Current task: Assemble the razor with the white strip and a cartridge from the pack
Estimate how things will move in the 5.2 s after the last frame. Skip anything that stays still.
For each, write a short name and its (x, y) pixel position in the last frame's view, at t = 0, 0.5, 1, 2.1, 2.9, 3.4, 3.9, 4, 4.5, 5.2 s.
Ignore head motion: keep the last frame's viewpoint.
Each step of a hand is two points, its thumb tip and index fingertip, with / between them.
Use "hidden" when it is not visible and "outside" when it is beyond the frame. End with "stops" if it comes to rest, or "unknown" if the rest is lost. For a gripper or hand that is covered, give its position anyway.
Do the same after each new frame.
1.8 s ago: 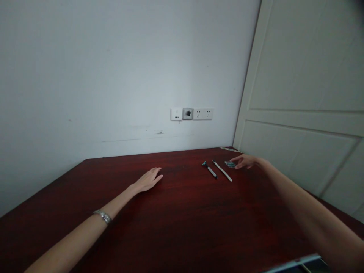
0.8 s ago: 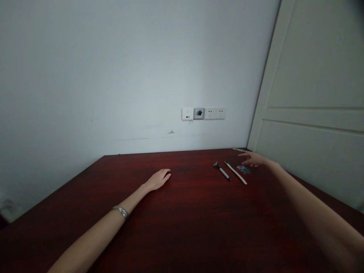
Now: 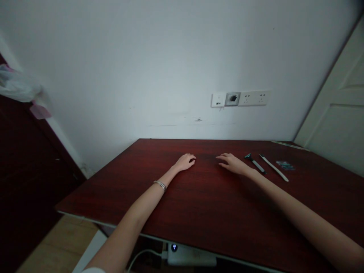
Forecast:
gray and black razor handle: (257, 165) (257, 165) (257, 165) (254, 162) (221, 153) (214, 156) (195, 162) stops
long white brush: (275, 168) (275, 168) (275, 168) (275, 168) (275, 168) (275, 168) (275, 168) (275, 168) (276, 164) (251, 159)
teal razor cartridge head: (248, 155) (248, 155) (248, 155) (245, 155) (221, 140) (213, 141) (196, 151) (196, 153) (198, 155) (199, 154)
left hand: (195, 161)/(197, 159) (194, 161)/(196, 159) (194, 161)/(197, 159) (194, 159)/(197, 158) (227, 151)/(223, 153) (217, 152)/(213, 157) (199, 159)/(195, 161) (199, 160)/(195, 161) (199, 161)/(196, 161) (191, 150)/(189, 156)
right hand: (219, 163)/(216, 158) (219, 166)/(215, 162) (219, 166)/(215, 162) (257, 164)/(259, 165) (224, 156)/(225, 157) (226, 156)/(225, 159) (275, 162)/(278, 166) (273, 163)/(278, 167) (275, 166)/(278, 168) (251, 161)/(252, 165)

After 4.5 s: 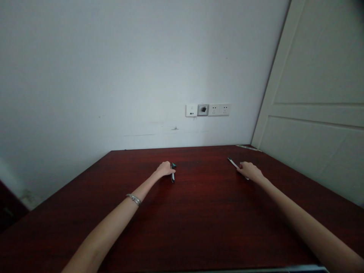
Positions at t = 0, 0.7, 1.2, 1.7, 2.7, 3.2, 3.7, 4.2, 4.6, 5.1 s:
long white brush: (238, 168) (219, 166) (191, 167) (190, 166) (187, 174) stops
clear pack of teal cartridges: (247, 166) (247, 166) (247, 166) (247, 166) (247, 166) (247, 164) (247, 163) (241, 159) (208, 159) (192, 166)
left hand: (174, 172)/(171, 173) (166, 162)/(164, 168) (182, 161)/(181, 166) (189, 159)/(187, 164) (188, 168)/(187, 167) (188, 171)/(187, 169) (189, 171)/(186, 170) (183, 158)/(180, 161) (180, 159)/(179, 161) (173, 158)/(172, 162)
right hand: (238, 169)/(240, 171) (219, 167)/(220, 171) (191, 168)/(192, 171) (191, 169)/(191, 169) (244, 161)/(248, 155) (245, 165)/(248, 157) (245, 167)/(245, 158) (238, 162)/(240, 154) (206, 163)/(207, 152) (188, 171)/(190, 160)

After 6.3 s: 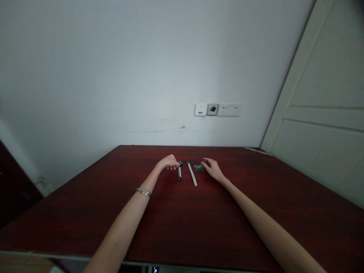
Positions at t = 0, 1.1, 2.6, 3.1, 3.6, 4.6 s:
gray and black razor handle: (180, 172) (182, 163) (194, 164) (189, 170) (190, 170) (194, 160)
teal razor cartridge head: (181, 163) (184, 154) (193, 153) (188, 159) (185, 162) (184, 160)
left hand: (179, 166)/(177, 169) (183, 163)/(179, 167) (182, 147)/(189, 154) (183, 149)/(194, 154) (183, 150)/(194, 154) (179, 148)/(190, 149)
right hand: (202, 163)/(202, 159) (204, 162)/(202, 155) (195, 156)/(192, 163) (189, 161)/(188, 170) (190, 160)/(189, 170) (185, 163)/(185, 157)

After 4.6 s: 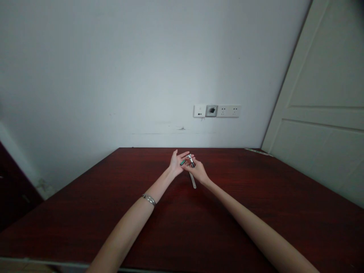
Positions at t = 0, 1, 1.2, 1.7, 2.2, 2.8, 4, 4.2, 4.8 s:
gray and black razor handle: (193, 162) (185, 168) (185, 168) (196, 156) (193, 156) (184, 150) (185, 154) (184, 155) (185, 159)
long white brush: (192, 179) (192, 179) (192, 179) (192, 179) (192, 179) (192, 179) (196, 162) (203, 149) (202, 150)
teal razor cartridge head: (183, 162) (181, 174) stops
left hand: (178, 150)/(189, 152) (152, 146)/(159, 145) (152, 146)/(158, 145) (169, 149)/(172, 149) (196, 164)/(196, 158) (188, 152)/(187, 152) (188, 156)/(186, 155) (187, 157)/(185, 155) (189, 160)/(188, 158)
right hand: (184, 166)/(184, 160) (181, 176)/(184, 175) (181, 178)/(185, 175) (194, 152)/(193, 153) (191, 153)/(193, 153) (192, 166)/(192, 166) (194, 164)/(193, 160) (203, 154)/(200, 148) (208, 156)/(197, 149)

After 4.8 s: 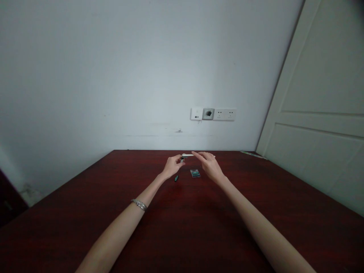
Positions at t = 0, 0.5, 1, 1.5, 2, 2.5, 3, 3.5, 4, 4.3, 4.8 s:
gray and black razor handle: (181, 162) (182, 166) (181, 166) (180, 167) (180, 167) (180, 166) (181, 166) (181, 167) stops
long white brush: (197, 155) (195, 158) (198, 158) (199, 159) (198, 160) (199, 160) (200, 160) (199, 162) (200, 163) stops
left hand: (185, 163)/(184, 162) (186, 169)/(185, 166) (184, 169)/(184, 167) (183, 169)/(183, 167) (183, 170)/(182, 168) (183, 170)/(182, 168) (183, 170)/(182, 167) (186, 170)/(184, 169) (187, 173)/(183, 170) stops

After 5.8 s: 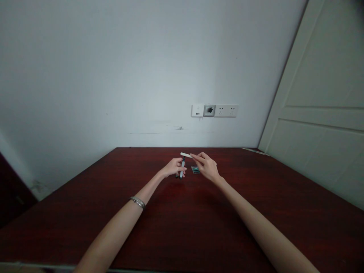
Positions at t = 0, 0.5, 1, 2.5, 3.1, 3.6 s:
gray and black razor handle: (183, 166) (183, 165) (183, 165) (181, 159) stops
long white brush: (196, 159) (198, 157) (202, 156) (191, 158) (189, 165) (188, 163)
left hand: (187, 170)/(184, 167) (188, 169)/(184, 166) (187, 168)/(184, 166) (185, 163)/(183, 159) stops
right hand: (197, 159)/(192, 154) (198, 159)/(193, 153) (200, 157)/(196, 152) (191, 157)/(188, 159) (186, 160)/(187, 164) (186, 158)/(186, 163)

